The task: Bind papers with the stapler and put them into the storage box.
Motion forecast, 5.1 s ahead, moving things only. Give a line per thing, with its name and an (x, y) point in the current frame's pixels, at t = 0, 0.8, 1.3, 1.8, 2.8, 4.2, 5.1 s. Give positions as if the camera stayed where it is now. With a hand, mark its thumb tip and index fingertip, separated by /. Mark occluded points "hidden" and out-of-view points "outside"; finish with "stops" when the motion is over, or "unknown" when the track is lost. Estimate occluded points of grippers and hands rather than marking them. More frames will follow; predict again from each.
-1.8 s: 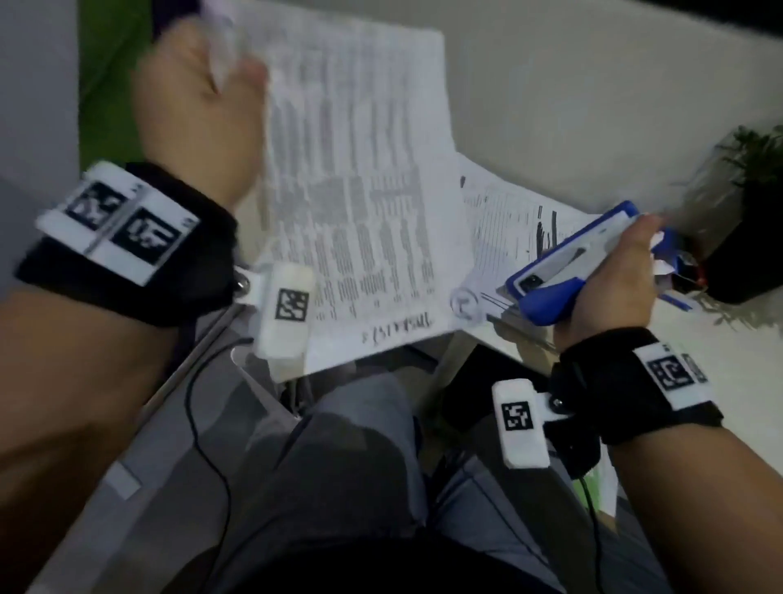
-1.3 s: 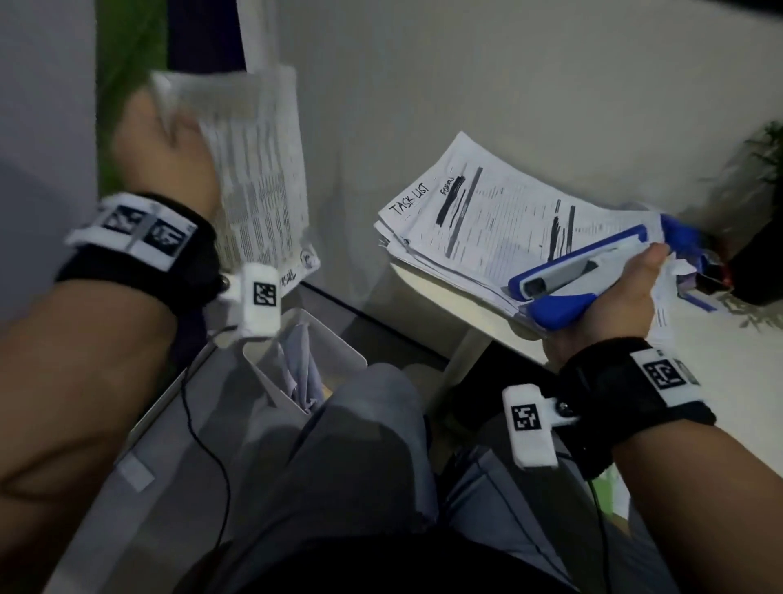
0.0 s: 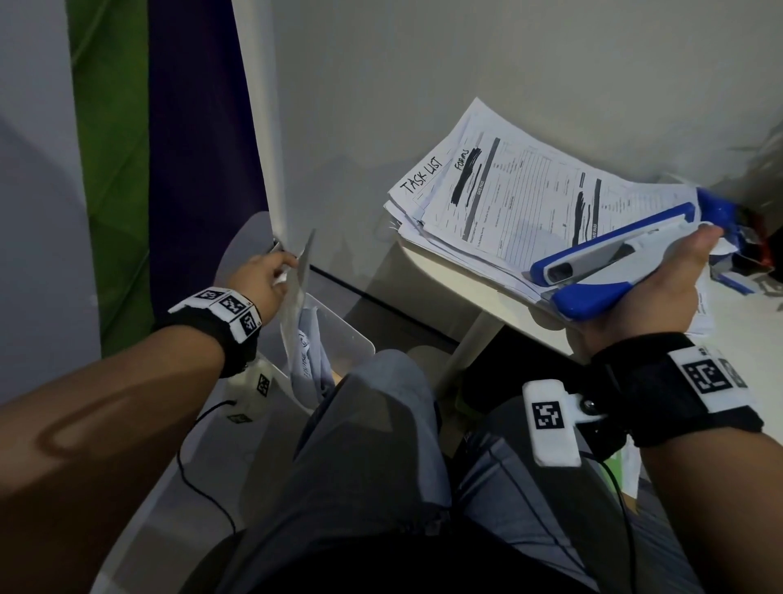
blue and white stapler: (620, 261) (620, 259) (620, 258) (621, 260) (693, 311) outside (772, 171)
task list papers with circled mark: (295, 300) (290, 330) (289, 307) (311, 365) hidden hidden hidden
form papers with blacked-out lines: (544, 211) (544, 211) (544, 211) (544, 211) (544, 211) (546, 329) (516, 386)
left hand: (284, 282)/(293, 261) (296, 315)/(280, 312) (269, 279)/(278, 281) (327, 334)/(330, 326) (447, 229)/(434, 197) (491, 199)/(509, 190) (597, 255)/(572, 267)
right hand: (702, 229)/(640, 211) (704, 227)/(637, 211) (703, 230)/(635, 207) (700, 229)/(637, 213) outside/(712, 253) outside outside

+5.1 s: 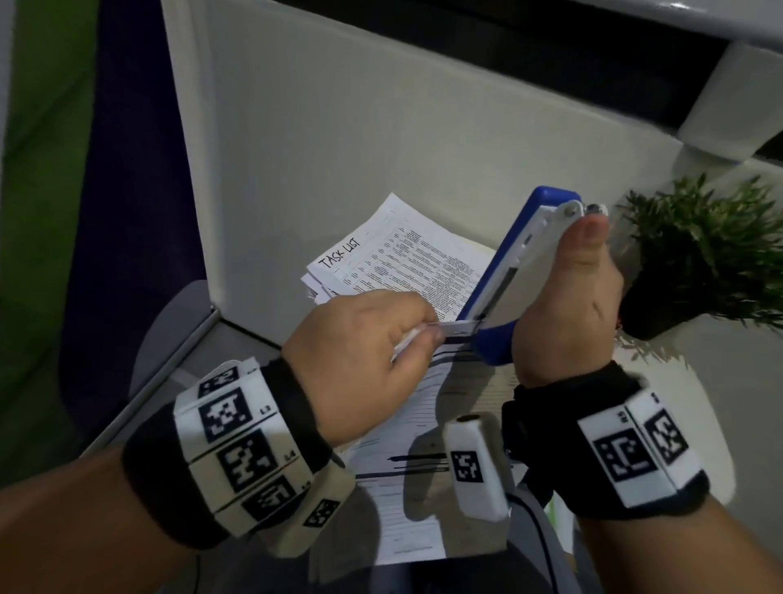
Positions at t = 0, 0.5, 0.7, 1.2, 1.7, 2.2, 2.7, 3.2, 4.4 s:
blue and white stapler: (524, 269) (539, 269) (585, 278) (545, 359) (559, 331) (497, 293) (472, 287) (453, 288) (541, 355)
form papers with blacked-out lines: (422, 441) (413, 437) (412, 417) (434, 445) (427, 447) (424, 441) (405, 443) (396, 449) (434, 447)
left hand: (440, 325)/(433, 333) (417, 318)/(409, 322) (371, 287)/(376, 280) (432, 441)/(429, 453) (406, 326)/(406, 334) (413, 324)/(417, 328) (482, 404)/(444, 336) (452, 376)/(414, 366) (433, 394)/(461, 399)
right hand: (612, 226)/(539, 261) (649, 203)/(555, 203) (667, 236)/(601, 229) (609, 328)/(553, 322) (657, 274)/(571, 278) (554, 245)/(511, 273) (547, 240)/(481, 267) (514, 222)/(461, 261) (605, 303)/(563, 312)

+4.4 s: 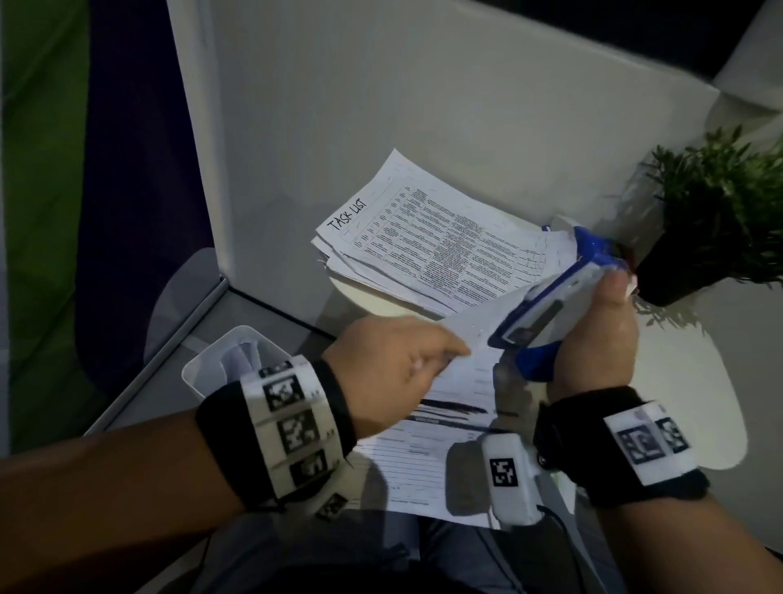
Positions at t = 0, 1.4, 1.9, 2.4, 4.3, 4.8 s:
blue and white stapler: (557, 312) (468, 248) (517, 290) (551, 320) hidden hidden
form papers with blacked-out lines: (443, 407) (398, 420) (420, 382) (430, 386) (393, 409) (400, 382)
left hand: (445, 348)/(473, 354) (471, 342)/(437, 320) (411, 304)/(406, 255) (421, 327)/(431, 339) (472, 332)/(443, 296) (416, 304)/(434, 253)
right hand: (628, 256)/(582, 268) (520, 192)/(482, 242) unknown

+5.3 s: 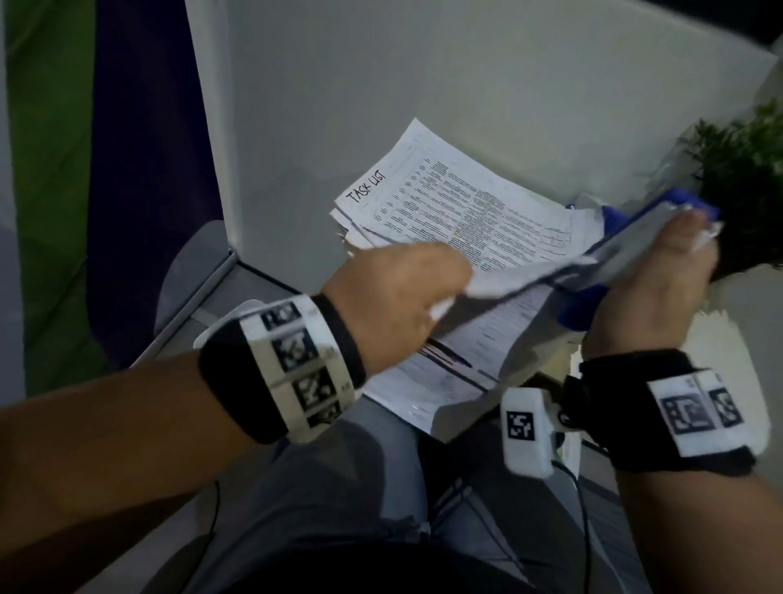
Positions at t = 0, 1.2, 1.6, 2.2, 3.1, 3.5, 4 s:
blue and white stapler: (630, 251) hidden (463, 255) stops
form papers with blacked-out lines: (465, 340) (286, 129) (245, 177) (187, 247) (198, 314) (200, 316) (219, 318)
left hand: (436, 276)/(458, 283) outside unknown

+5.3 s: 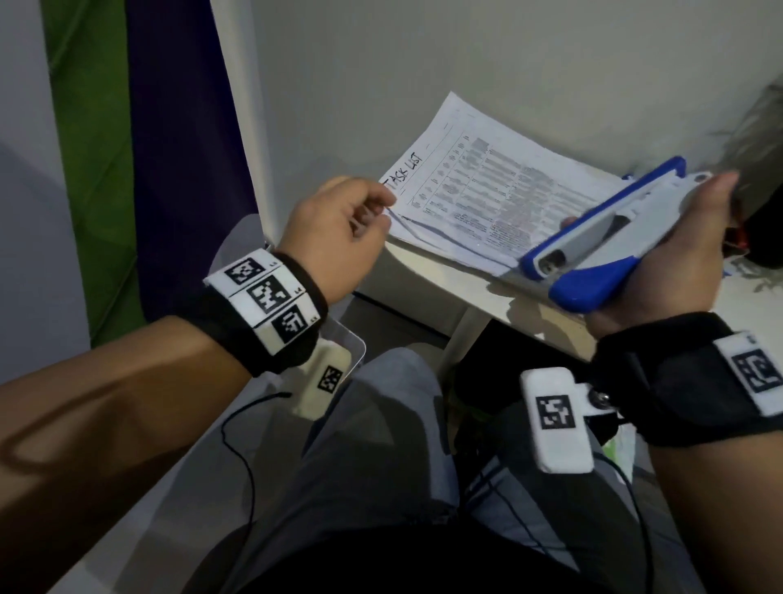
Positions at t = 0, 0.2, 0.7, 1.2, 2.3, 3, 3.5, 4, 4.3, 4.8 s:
blue and white stapler: (614, 235) (650, 266) (650, 282) (706, 263) outside outside (721, 131) (672, 148) (764, 114) (631, 284)
task list papers with printed table: (514, 200) (514, 200) (542, 196) (534, 267) (534, 336) (517, 349) (505, 358) (493, 363) (499, 323) (484, 355)
left hand: (381, 209)/(390, 194) (407, 179)/(384, 172) (436, 167)/(440, 149) (414, 144)/(455, 128) (518, 167)/(563, 139) unknown
right hand: (712, 172)/(623, 170) (754, 220)/(657, 189) (758, 246)/(672, 221) outside/(731, 186) unknown

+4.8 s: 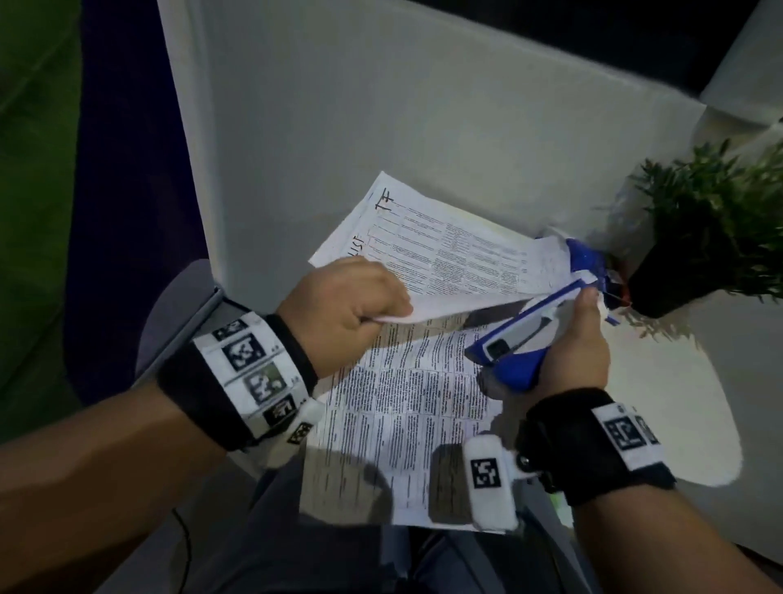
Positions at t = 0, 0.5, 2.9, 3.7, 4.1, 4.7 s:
blue and white stapler: (531, 332) (534, 339) (556, 281) (533, 328) (560, 258) (523, 266)
task list papers with printed table: (410, 398) (419, 399) (423, 358) (417, 403) (436, 399) (430, 399)
left hand: (386, 303)/(409, 310) (396, 302)/(411, 302) (370, 255)/(374, 219) (400, 326)/(432, 336) (425, 298)/(414, 225) (441, 302)/(447, 252)
right hand: (595, 271)/(538, 295) (600, 275)/(546, 298) (589, 221)/(577, 238) (579, 292)/(559, 282) (641, 215)/(588, 213) (562, 204)/(545, 236)

